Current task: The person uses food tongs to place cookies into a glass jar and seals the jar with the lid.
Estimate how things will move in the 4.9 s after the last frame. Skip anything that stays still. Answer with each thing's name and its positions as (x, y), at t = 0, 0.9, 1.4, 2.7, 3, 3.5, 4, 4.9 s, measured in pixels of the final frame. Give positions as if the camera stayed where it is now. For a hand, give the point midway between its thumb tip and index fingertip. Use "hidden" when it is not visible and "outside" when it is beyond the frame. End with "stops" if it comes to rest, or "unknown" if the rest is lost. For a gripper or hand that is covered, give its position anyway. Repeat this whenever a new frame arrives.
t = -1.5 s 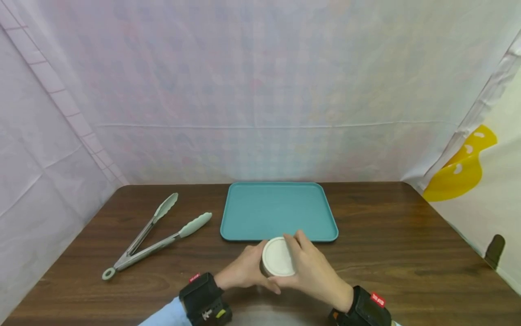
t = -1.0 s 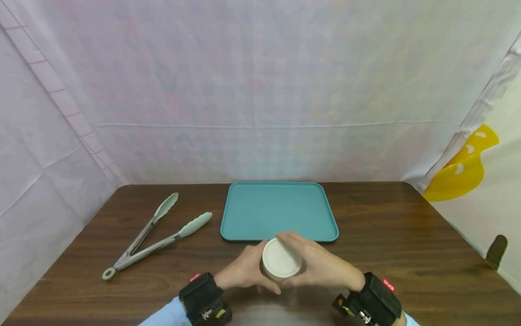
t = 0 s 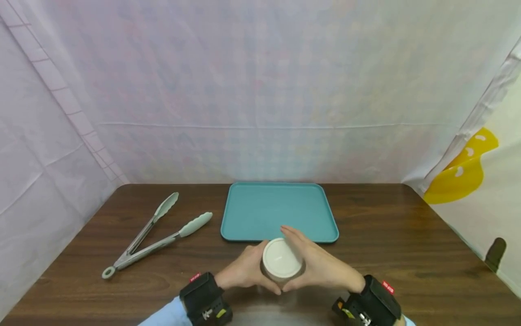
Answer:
white round jar lid: (282, 258) (282, 258) (282, 258) (283, 259) (283, 259) (290, 256) (324, 241) (369, 219)
glass cookie jar: (282, 268) (281, 268) (281, 268) (281, 269) (282, 269) (289, 266) (323, 251) (366, 228)
left hand: (280, 264) (280, 264) (280, 265) (280, 266) (281, 267) (288, 263) (319, 248) (354, 228)
right hand: (278, 255) (274, 257) (275, 257) (277, 257) (281, 254) (288, 260) (323, 245) (369, 222)

